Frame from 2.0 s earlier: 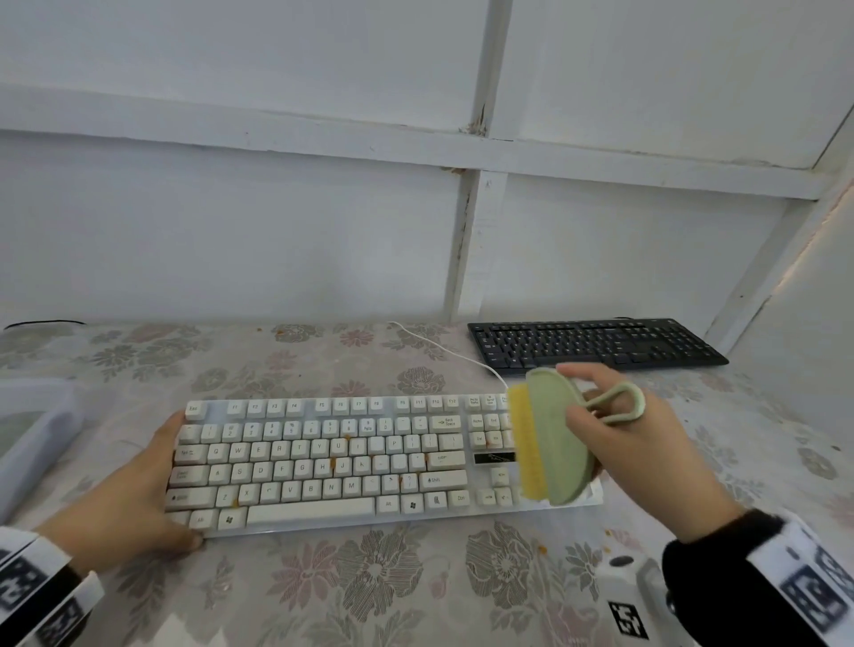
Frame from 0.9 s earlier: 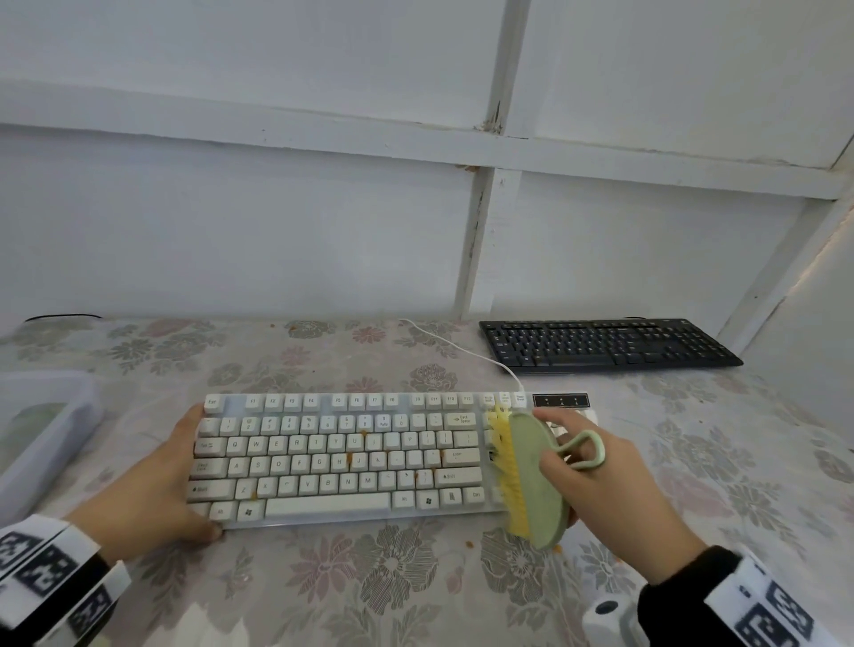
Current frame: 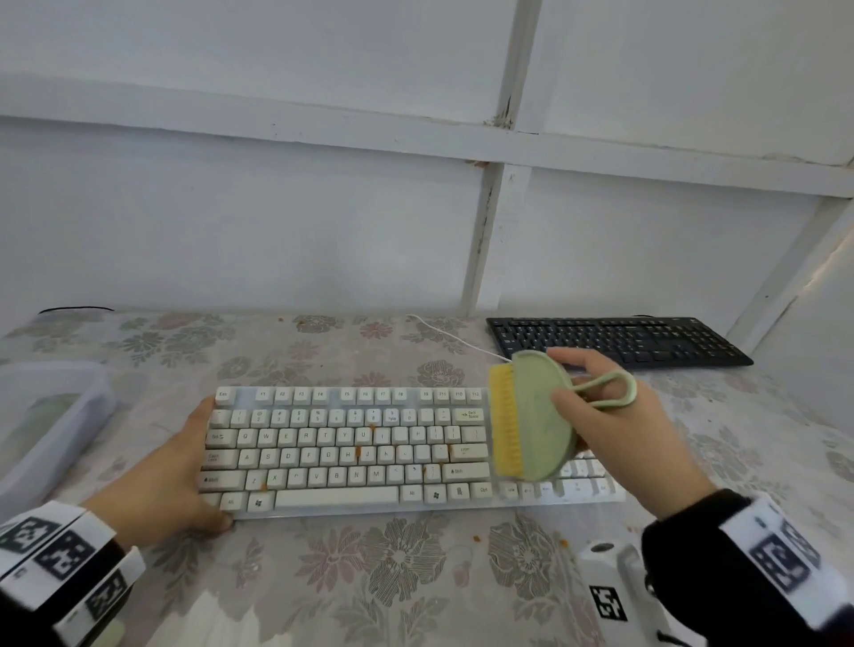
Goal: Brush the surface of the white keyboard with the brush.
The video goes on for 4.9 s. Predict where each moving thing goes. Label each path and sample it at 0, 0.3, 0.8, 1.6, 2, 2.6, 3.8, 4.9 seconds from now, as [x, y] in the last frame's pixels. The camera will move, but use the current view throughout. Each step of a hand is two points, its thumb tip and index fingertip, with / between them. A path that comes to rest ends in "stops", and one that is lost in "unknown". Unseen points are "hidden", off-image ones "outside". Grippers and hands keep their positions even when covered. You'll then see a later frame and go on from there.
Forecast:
green hand brush with yellow bristles: [538, 415] [528, 447] [527, 431] [515, 485] [502, 417] [512, 414] [494, 477] [463, 473]
right hand: [554, 395]/[534, 363] [538, 428]/[515, 397] [529, 403]/[510, 375] [513, 444]/[491, 417] [511, 390]/[492, 357] [526, 387]/[506, 352] [505, 436]/[481, 412] [472, 444]/[457, 420]

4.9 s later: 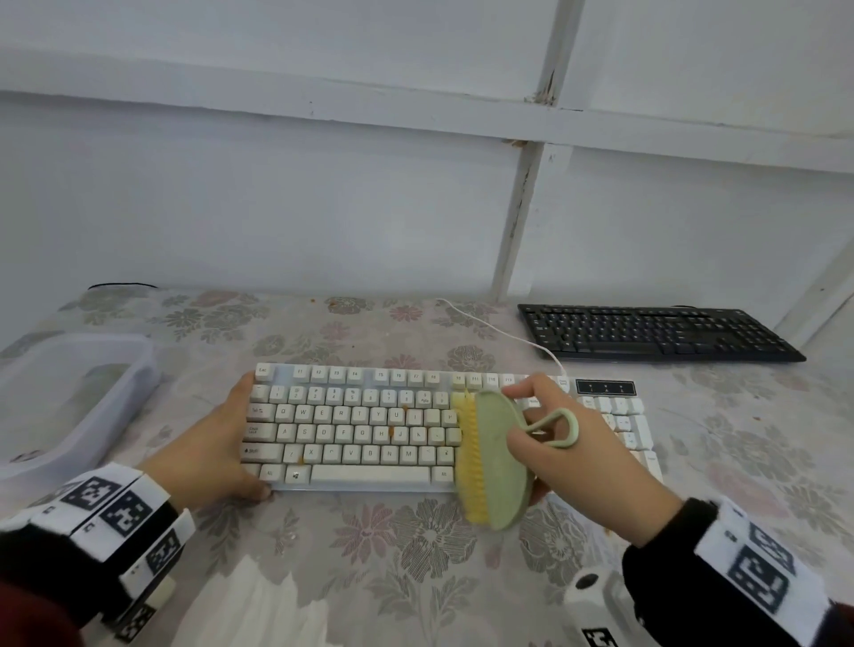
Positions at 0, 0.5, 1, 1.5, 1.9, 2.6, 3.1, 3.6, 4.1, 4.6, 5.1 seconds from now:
green hand brush with yellow bristles: [499, 458] [499, 421] [510, 384] [493, 471] [475, 435] [468, 412] [473, 389] [479, 426] [452, 417] [463, 381] [449, 478]
right hand: [509, 430]/[494, 405] [509, 399]/[499, 373] [524, 360]/[514, 329] [499, 432]/[484, 406] [482, 406]/[475, 380] [476, 387]/[468, 359] [482, 366]/[474, 339] [488, 395]/[475, 363] [461, 394]/[453, 367] [477, 361]/[468, 330] [458, 436]/[440, 409]

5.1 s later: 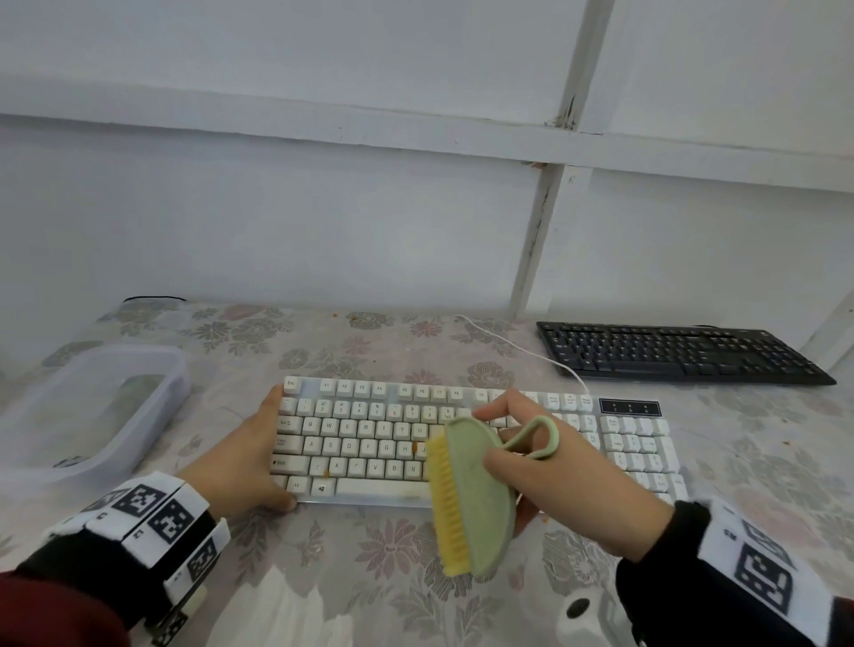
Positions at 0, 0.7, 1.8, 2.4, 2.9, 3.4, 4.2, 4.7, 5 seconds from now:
green hand brush with yellow bristles: [476, 495] [452, 419] [471, 401] [447, 363] [432, 461] [427, 423] [410, 413] [413, 405] [397, 442]
right hand: [485, 453]/[468, 426] [460, 394]/[454, 368] [479, 369]/[475, 337] [481, 319]/[466, 320] [450, 438]/[436, 426] [443, 399]/[428, 362] [422, 387]/[410, 350] [432, 377]/[421, 337] [416, 416]/[397, 381]

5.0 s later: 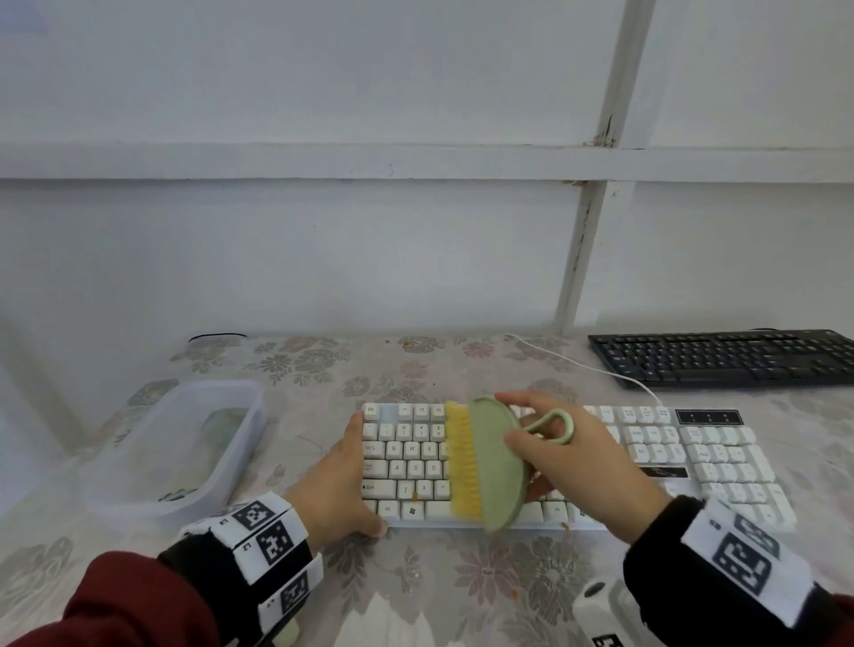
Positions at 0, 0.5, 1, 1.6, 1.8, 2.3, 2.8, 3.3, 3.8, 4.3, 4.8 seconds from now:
green hand brush with yellow bristles: [492, 462] [480, 409] [481, 453] [480, 438] [464, 441] [460, 430] [462, 459] [433, 498] [427, 488] [414, 451] [412, 452]
right hand: [508, 434]/[485, 400] [491, 385]/[476, 348] [496, 418]/[475, 379] [497, 411]/[479, 372] [476, 413]/[460, 378] [474, 406]/[455, 370] [478, 426]/[455, 390] [444, 464]/[420, 430] [439, 462]/[418, 433] [424, 424]/[405, 397] [420, 422]/[399, 395]

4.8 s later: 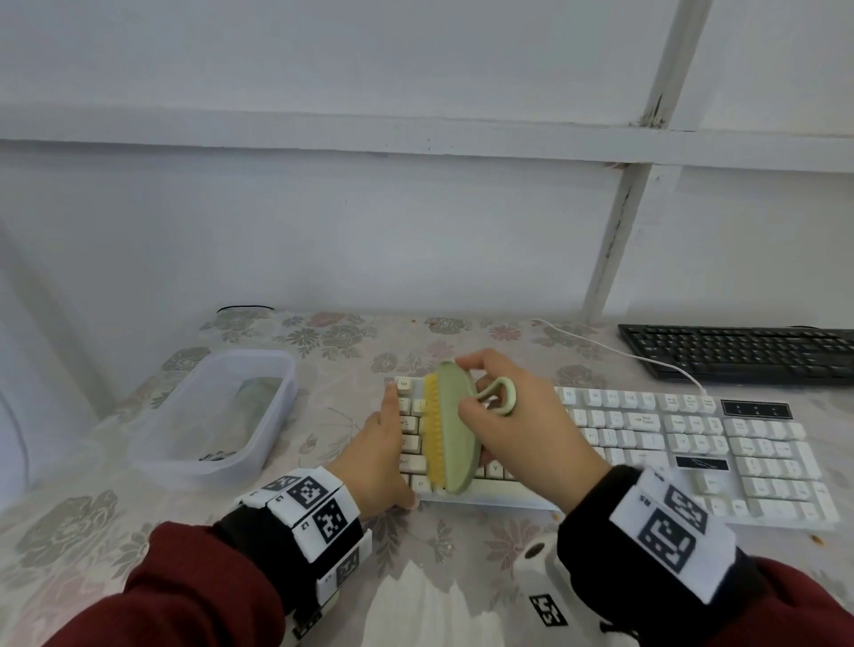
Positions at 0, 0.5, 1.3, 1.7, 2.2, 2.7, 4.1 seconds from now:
green hand brush with yellow bristles: [455, 426] [446, 386] [488, 377] [471, 401] [466, 404] [424, 384] [521, 384]
left hand: [423, 501]/[399, 377] [424, 496]/[390, 374] [423, 496]/[389, 374] [422, 497]/[397, 376] [423, 499]/[402, 376] [422, 494]/[406, 393] [420, 499]/[402, 378]
right hand: [463, 396]/[443, 369] [458, 364]/[447, 327] [488, 354]/[479, 339] [476, 402]/[460, 388] [469, 395]/[460, 393] [431, 369]/[427, 381] [528, 367]/[528, 378]

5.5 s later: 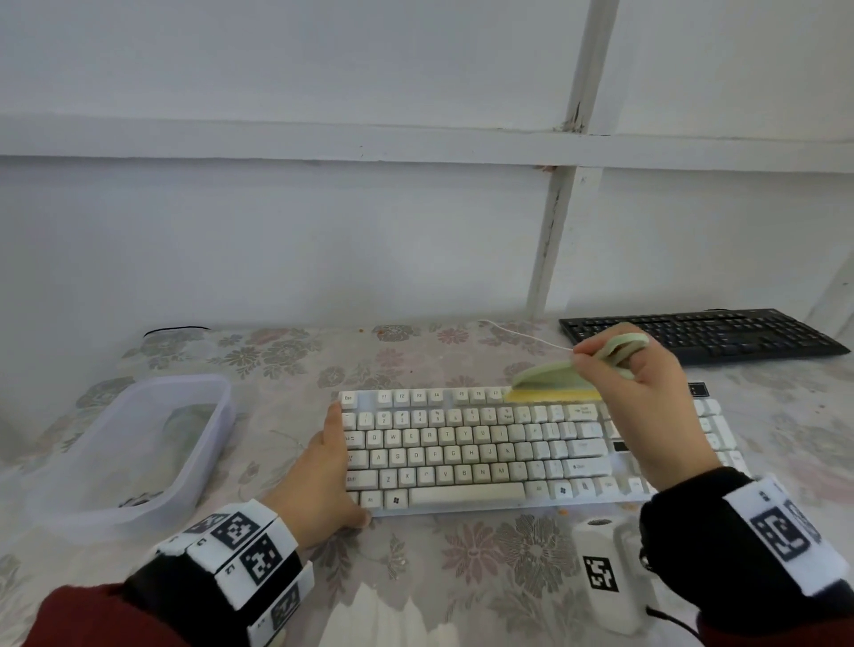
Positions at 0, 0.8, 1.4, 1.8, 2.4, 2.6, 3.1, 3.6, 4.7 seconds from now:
green hand brush with yellow bristles: [560, 378] [586, 378] [657, 385] [698, 381] [462, 385] [382, 401] [439, 400] [468, 407] [568, 403]
left hand: [373, 513]/[350, 393] [372, 516]/[352, 394] [372, 518]/[362, 399] [371, 518]/[369, 397] [377, 516]/[363, 395] [378, 513]/[364, 406] [371, 512]/[364, 397] [377, 512]/[353, 392] [388, 506]/[375, 394]
right hand: [574, 358]/[574, 360] [611, 357]/[613, 365] [678, 372]/[684, 382] [732, 366]/[741, 378] [454, 366]/[461, 381] [377, 382]/[377, 383] [431, 381]/[433, 388] [468, 391]/[476, 405] [582, 402]/[584, 403]

